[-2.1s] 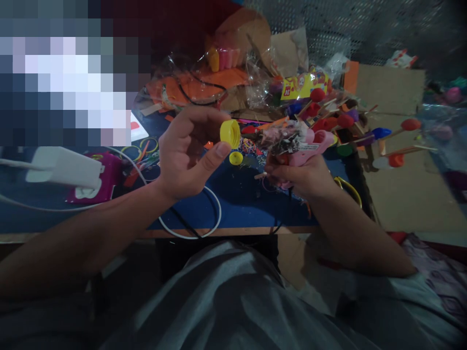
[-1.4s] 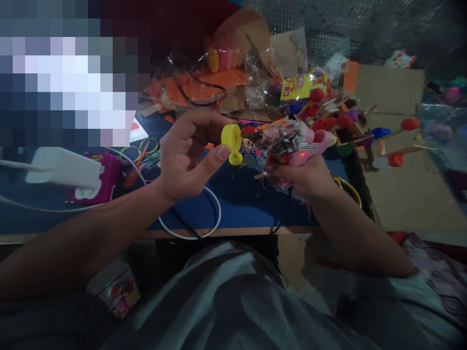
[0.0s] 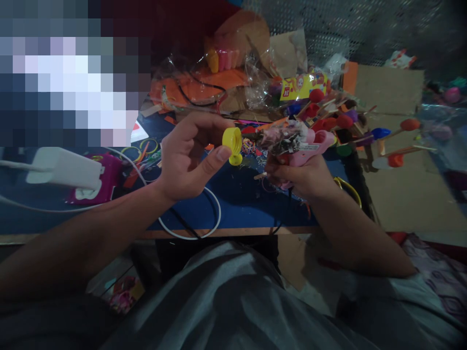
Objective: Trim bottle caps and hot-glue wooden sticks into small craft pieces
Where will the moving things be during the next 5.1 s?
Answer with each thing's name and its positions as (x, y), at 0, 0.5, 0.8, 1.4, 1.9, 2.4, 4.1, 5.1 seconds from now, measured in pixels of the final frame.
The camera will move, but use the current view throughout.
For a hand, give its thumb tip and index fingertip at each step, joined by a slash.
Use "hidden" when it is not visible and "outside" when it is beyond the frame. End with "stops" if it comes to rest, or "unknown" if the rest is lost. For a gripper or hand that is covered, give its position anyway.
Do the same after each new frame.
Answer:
yellow bottle cap: (232, 140) (234, 143) (234, 145) (236, 148) (237, 149) (237, 149) (221, 113) (215, 114)
yellow bottle cap: (236, 159) (236, 159) (236, 159) (236, 159) (236, 159) (236, 159) (236, 159) (229, 169)
pink hot glue gun: (301, 146) (302, 146) (303, 146) (303, 146) (304, 147) (305, 148) hidden (310, 206)
left hand: (234, 158)/(234, 128) (233, 155)/(235, 133) (236, 156)/(237, 136) (238, 156)/(237, 138) (240, 159)/(239, 139) (241, 159)/(238, 139) (218, 128)/(211, 107) (208, 122)/(207, 108)

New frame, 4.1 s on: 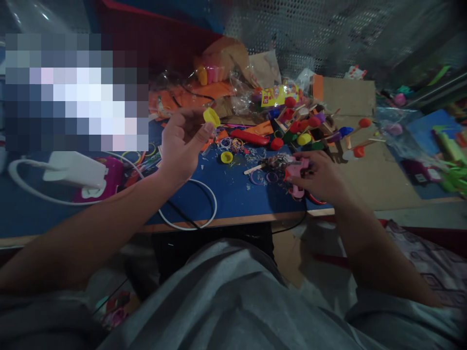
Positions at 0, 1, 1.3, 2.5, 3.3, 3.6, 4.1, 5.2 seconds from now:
yellow bottle cap: (212, 118) (207, 118) (212, 125) (228, 139) (230, 141) (230, 143) stops
yellow bottle cap: (227, 157) (224, 160) (232, 164) (255, 124) (247, 130) (242, 134) (237, 142) (235, 141)
left hand: (210, 130)/(203, 114) (201, 125)/(200, 114) (208, 127)/(208, 119) (229, 148)/(226, 133) (231, 153)/(225, 136) (234, 156)/(224, 137) (236, 161)/(226, 142) (238, 169)/(226, 144)

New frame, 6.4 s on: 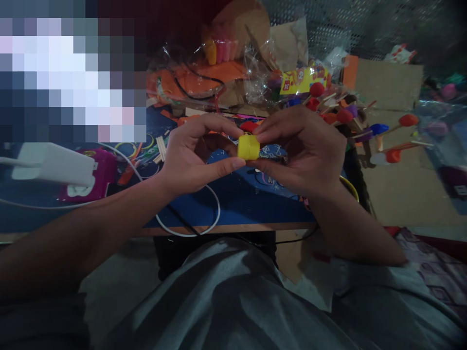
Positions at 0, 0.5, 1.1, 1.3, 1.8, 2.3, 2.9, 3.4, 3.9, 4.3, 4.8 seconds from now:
yellow bottle cap: (244, 147) (245, 147) (243, 145) (240, 138) (239, 143) (236, 138) (243, 156) (253, 174) (232, 155) (164, 123) (158, 117)
yellow bottle cap: (254, 147) (255, 147) (254, 141) (251, 133) (248, 139) (244, 140) (251, 156) (260, 173) (239, 153) (170, 121) (164, 120)
left hand: (250, 175)/(237, 141) (249, 173)/(234, 144) (250, 157)/(240, 138) (240, 138)/(234, 137) (240, 135)/(230, 143) (248, 155)/(241, 142) (254, 168)/(242, 146) (245, 182)/(254, 155) (187, 197)/(190, 199) (180, 202)/(183, 201) (181, 204)/(183, 203)
right hand: (243, 171)/(255, 144) (245, 163)/(257, 148) (247, 164)/(252, 133) (257, 147)/(247, 129) (249, 148)/(250, 146) (240, 155)/(242, 142) (245, 166)/(247, 153) (261, 179)/(258, 171) (239, 159)/(235, 150) (179, 125)/(170, 120) (178, 116)/(172, 111)

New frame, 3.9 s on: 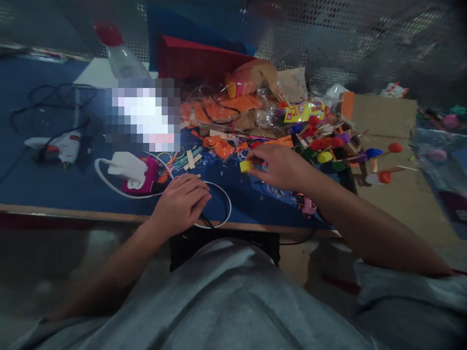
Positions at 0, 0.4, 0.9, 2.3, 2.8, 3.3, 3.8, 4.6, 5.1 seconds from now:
yellow bottle cap: (244, 166) (194, 140) (191, 135) stops
yellow bottle cap: (249, 165) (198, 139) (194, 137) stops
pink hot glue gun: (306, 204) (306, 204) (306, 204) (306, 204) (306, 204) (309, 190) (327, 179) (332, 127) (298, 143)
short wooden stick piece: (190, 159) (190, 159) (190, 159) (190, 159) (190, 159) (190, 158) (189, 150) (254, 147) (253, 161)
clear bag of orange pieces: (220, 147) (220, 147) (217, 149) (248, 104) (247, 120) (251, 119) stops
left hand: (208, 196)/(209, 198) (202, 200)/(204, 199) (202, 201)/(204, 200) (204, 199)/(206, 196) (195, 171)/(193, 153) (193, 163)/(190, 157) (185, 153)/(187, 147) (248, 158)/(243, 157) (213, 169)/(211, 163)
right hand: (248, 170)/(246, 163) (204, 141)/(197, 137) (204, 135)/(200, 131) (262, 102)/(253, 95) (271, 119)/(270, 112) (302, 192)/(313, 196) (314, 187)/(315, 185) (298, 121)/(296, 135) (256, 152)/(268, 152)

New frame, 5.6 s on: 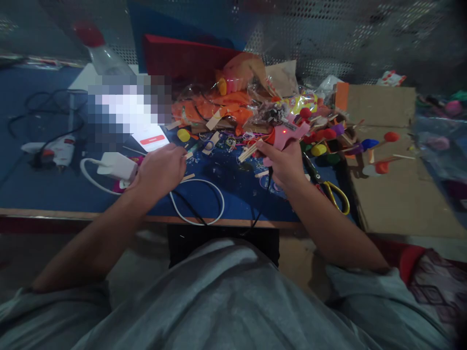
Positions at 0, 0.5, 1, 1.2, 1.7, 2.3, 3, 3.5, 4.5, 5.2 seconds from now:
pink hot glue gun: (285, 134) (283, 135) (278, 136) (274, 138) (269, 139) (263, 144) (266, 142) (265, 143) (265, 143) (270, 141)
short wooden stick piece: (250, 152) (259, 157) (255, 162) (252, 160) (249, 162) (245, 167) (246, 167) (249, 170) (251, 172) (254, 167)
short wooden stick piece: (188, 156) (233, 144) (233, 152) (239, 159) (231, 149) (233, 149) (233, 147) (236, 152) (241, 156) (242, 148)
left hand: (185, 158)/(187, 157) (240, 147)/(234, 139) (243, 158)/(236, 152) (244, 165)/(237, 162) (242, 153)/(232, 152) (242, 156)/(229, 147) (244, 161)/(237, 150) (244, 169)/(237, 156) (244, 170)/(236, 158) (234, 151)/(233, 147)
right hand: (253, 142)/(262, 140) (247, 145)/(255, 143) (243, 151)/(251, 150) (242, 151)/(251, 151) (242, 152)/(249, 151) (235, 160)/(243, 156) (236, 160)/(246, 156) (235, 163)/(245, 158) (235, 166)/(245, 162) (240, 156)/(249, 153)

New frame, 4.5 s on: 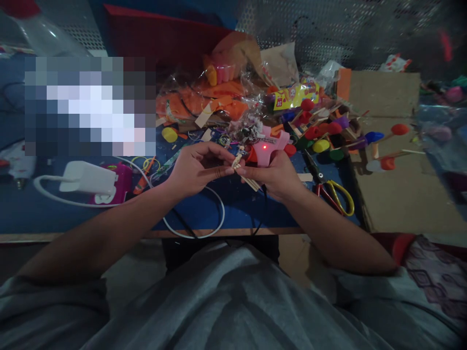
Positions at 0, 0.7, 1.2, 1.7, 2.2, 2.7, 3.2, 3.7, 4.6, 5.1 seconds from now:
pink hot glue gun: (267, 149) (273, 146) (282, 142) (285, 140) (295, 137) (271, 149) (275, 145) (265, 150) stops
short wooden stick piece: (250, 181) (253, 175) (257, 162) (259, 161) (265, 152) (248, 172) (251, 166) (246, 171) (249, 174) (249, 177)
short wooden stick piece: (237, 161) (238, 152) (239, 160) (242, 148) (252, 138) (229, 162) (216, 148) (215, 147) (224, 162) (231, 166)
left hand: (241, 178)/(231, 162) (229, 155)/(227, 149) (237, 157)/(225, 151) (229, 146)/(221, 149) (225, 151)/(218, 134) (242, 174)/(240, 154) (227, 145)/(229, 148) (234, 154)/(227, 152) (236, 166)/(236, 158) (239, 173)/(235, 166)
right hand: (231, 174)/(242, 166) (236, 162)/(246, 155) (246, 150)/(254, 149) (249, 143)/(257, 144) (259, 134)/(271, 134) (236, 159)/(244, 152) (239, 150)/(249, 149) (233, 163)/(243, 158) (231, 166)/(243, 157) (229, 170)/(243, 158)

